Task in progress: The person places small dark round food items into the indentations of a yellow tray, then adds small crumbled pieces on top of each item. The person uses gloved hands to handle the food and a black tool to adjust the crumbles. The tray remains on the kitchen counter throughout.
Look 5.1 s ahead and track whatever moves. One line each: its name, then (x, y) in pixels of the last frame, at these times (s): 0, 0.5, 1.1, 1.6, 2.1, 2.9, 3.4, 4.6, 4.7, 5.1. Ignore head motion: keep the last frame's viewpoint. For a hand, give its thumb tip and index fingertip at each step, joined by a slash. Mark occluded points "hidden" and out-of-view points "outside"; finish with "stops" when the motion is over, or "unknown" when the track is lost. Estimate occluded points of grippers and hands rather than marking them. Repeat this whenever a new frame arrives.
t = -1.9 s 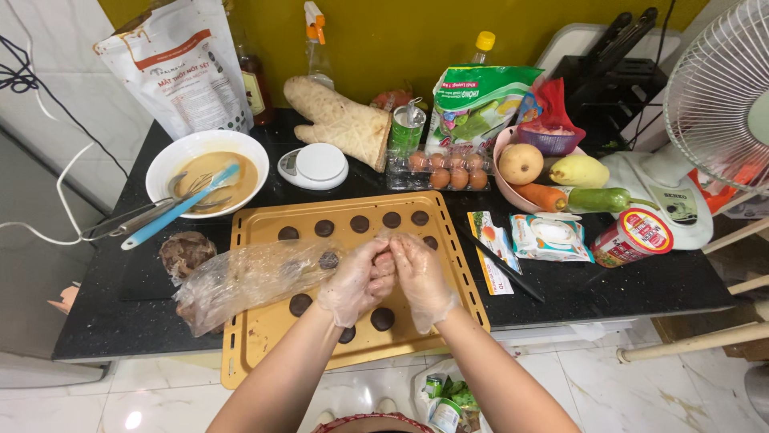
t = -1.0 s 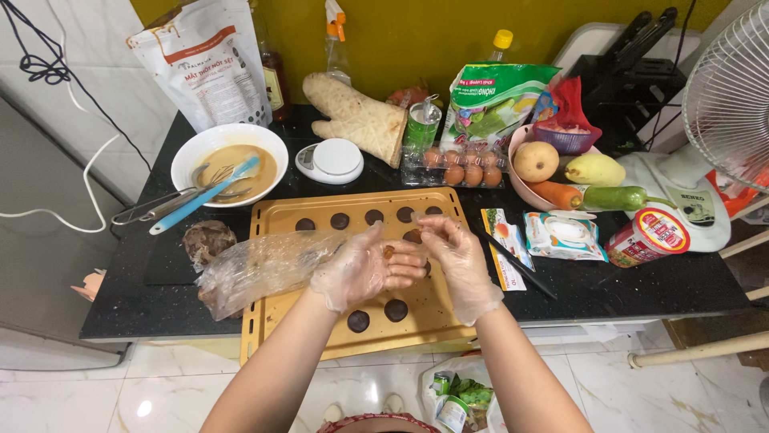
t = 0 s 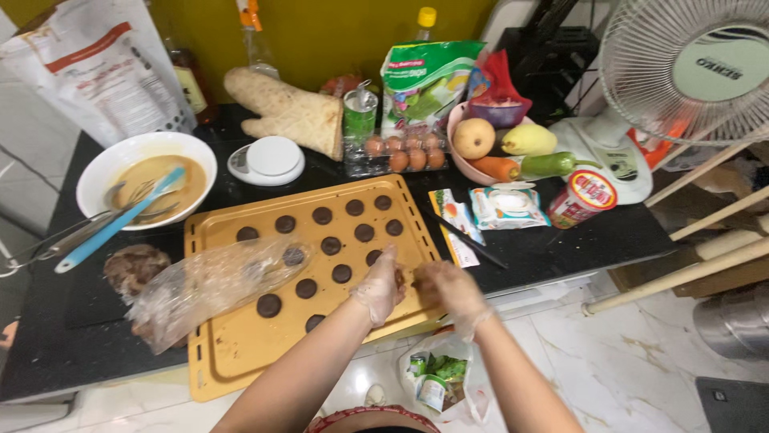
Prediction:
clear plastic bag of nuts: (210, 287) (210, 287) (182, 279) (170, 273) (164, 288) (220, 258) (183, 289) (166, 297) stops
bunch of brown nut pieces: hidden hidden hidden hidden hidden hidden (207, 264) (416, 279) stops
left hand: (393, 243)/(404, 263) (372, 237)/(355, 233) (179, 247)/(175, 247) (156, 237)/(167, 237) (142, 240)/(143, 227) (165, 292)/(181, 293) (106, 336)/(114, 321) (376, 260)/(373, 261) (395, 266)/(388, 268) (421, 290)/(414, 276)
right hand: (429, 269)/(420, 266) (411, 249)/(407, 244) (211, 260)/(198, 256) (126, 273)/(108, 280) (136, 240)/(124, 249) (138, 280)/(142, 297) (178, 262)/(181, 267) (426, 269)/(414, 251) (439, 259)/(432, 249) (435, 278)/(431, 268)

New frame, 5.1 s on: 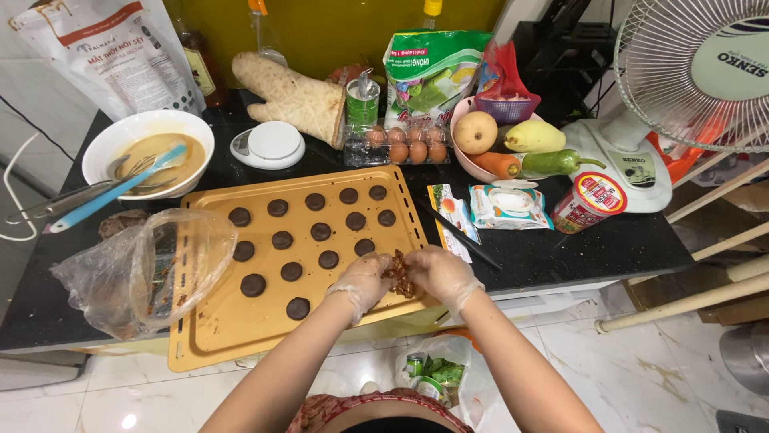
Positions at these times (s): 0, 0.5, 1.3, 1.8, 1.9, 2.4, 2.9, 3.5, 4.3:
small brown nut piece: hidden hidden hidden hidden hidden hidden (408, 244) (372, 186) (373, 188)
left hand: (393, 283)/(389, 269) (390, 262)/(387, 262) (397, 252)/(403, 258) (393, 249)/(400, 254) (390, 249)/(397, 255) (390, 257)/(391, 256) (389, 252)/(393, 253) (390, 265)/(393, 265) (391, 269)/(393, 269)
right hand: (412, 273)/(409, 263) (396, 273)/(399, 256) (399, 269)/(394, 263) (399, 259)/(392, 252) (399, 257)/(391, 253) (395, 267)/(393, 263) (427, 234)/(410, 239) (375, 188)/(374, 179) (377, 187)/(378, 184)

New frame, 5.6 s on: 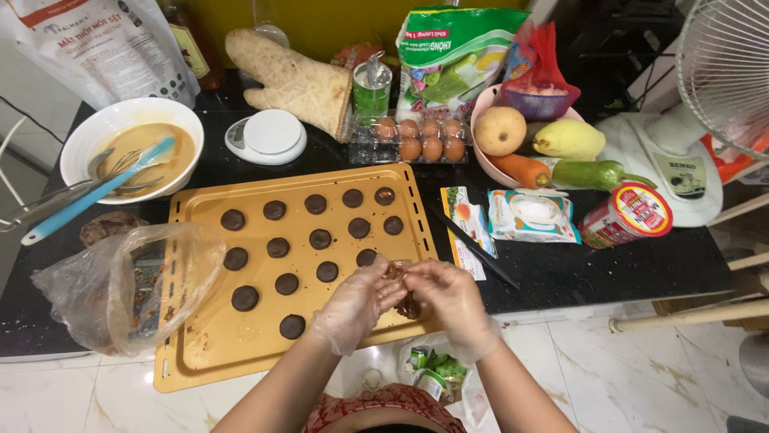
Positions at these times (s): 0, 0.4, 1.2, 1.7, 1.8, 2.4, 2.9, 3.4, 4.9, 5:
left hand: (384, 258)/(398, 267) (361, 256)/(379, 264) (381, 273)/(376, 300) (382, 262)/(381, 264) (385, 260)/(382, 263) (407, 270)/(411, 279) (402, 280)/(402, 295) (403, 287)/(401, 302) (400, 248)/(401, 265) (402, 241)/(399, 259)
right hand: (410, 282)/(408, 275) (427, 287)/(424, 279) (402, 287)/(413, 281) (391, 283)/(407, 278) (389, 281)/(403, 273) (406, 286)/(404, 274) (402, 295)/(402, 281) (400, 306)/(399, 298) (406, 272)/(408, 266) (407, 271)/(415, 259)

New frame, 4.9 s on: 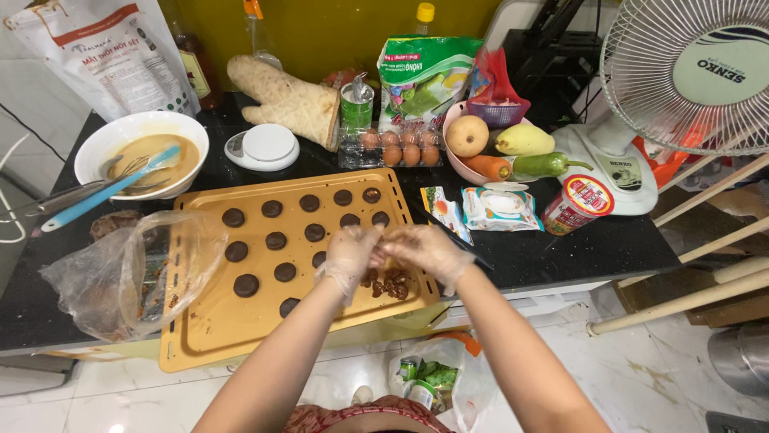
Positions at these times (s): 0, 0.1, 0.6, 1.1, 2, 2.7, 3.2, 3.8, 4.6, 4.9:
left hand: (383, 229)/(384, 245) (384, 221)/(382, 239) (390, 263)/(381, 275) (381, 252)/(385, 268) (389, 265)/(393, 272) (391, 276)/(391, 288) (387, 266)/(389, 282) (379, 240)/(390, 255) (345, 198)/(345, 193) (342, 197)/(337, 177)
right hand: (389, 247)/(390, 245) (390, 244)/(396, 238) (393, 284)/(400, 274) (407, 249)/(396, 251) (393, 267)/(394, 260) (397, 281)/(394, 287) (393, 275)/(398, 281) (404, 254)/(399, 261) (382, 265)/(393, 270) (391, 255)/(405, 262)

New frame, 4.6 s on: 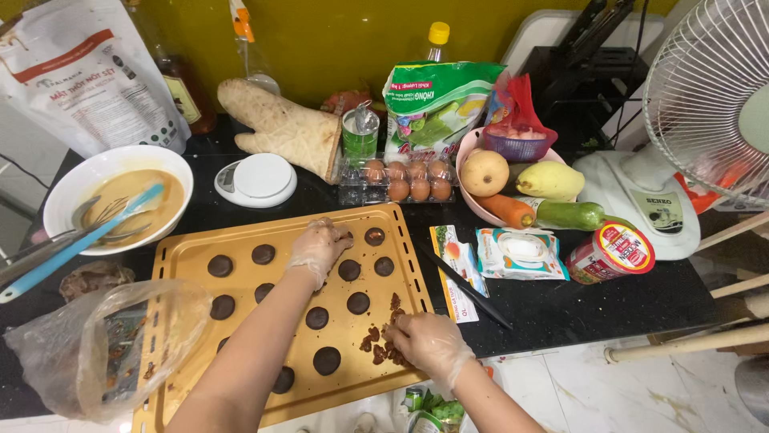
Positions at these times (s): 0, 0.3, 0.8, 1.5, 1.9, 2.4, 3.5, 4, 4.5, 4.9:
left hand: (349, 244)/(349, 237) (345, 245)/(340, 220) (349, 262)/(349, 231) (340, 299)/(345, 296) (367, 335)/(364, 339) (373, 346)/(371, 341) (394, 341)/(400, 327) (393, 342)/(399, 342) (394, 327)/(400, 343) (394, 328)/(393, 329)
right hand: (388, 333)/(401, 335) (399, 321)/(414, 327) (399, 323)/(415, 329) (421, 305)/(419, 296) (393, 312)/(393, 290) (404, 371)/(403, 352) (401, 339)/(393, 337) (420, 328)/(414, 327) (398, 357)/(396, 343) (399, 348)/(398, 335)

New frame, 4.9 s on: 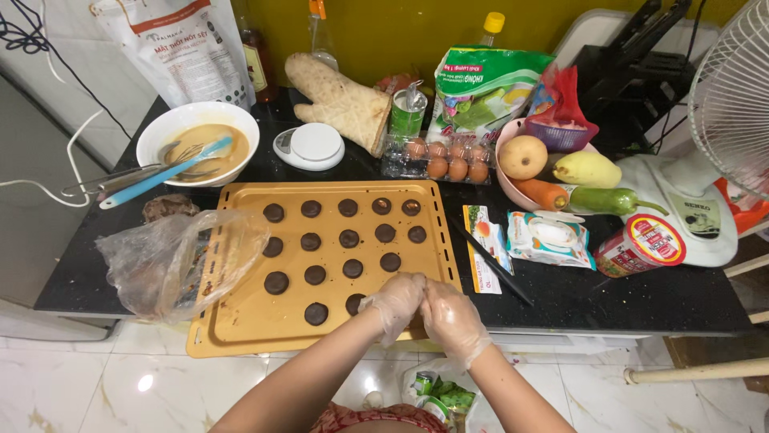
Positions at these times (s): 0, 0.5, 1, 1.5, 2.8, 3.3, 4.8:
small brown nut piece: hidden (422, 280) (435, 270) (420, 230) stops
left hand: (418, 287)/(417, 290) (414, 264)/(423, 283) (416, 281)/(422, 294) (411, 293)/(415, 306) (407, 260)/(422, 292) (415, 286)/(419, 301) (405, 287)/(415, 291)
right hand: (424, 298)/(424, 287) (429, 287)/(426, 292) (438, 273)/(435, 270) (420, 231)/(423, 226) (425, 282)/(422, 274) (428, 290)/(420, 287) (422, 291)/(415, 284)

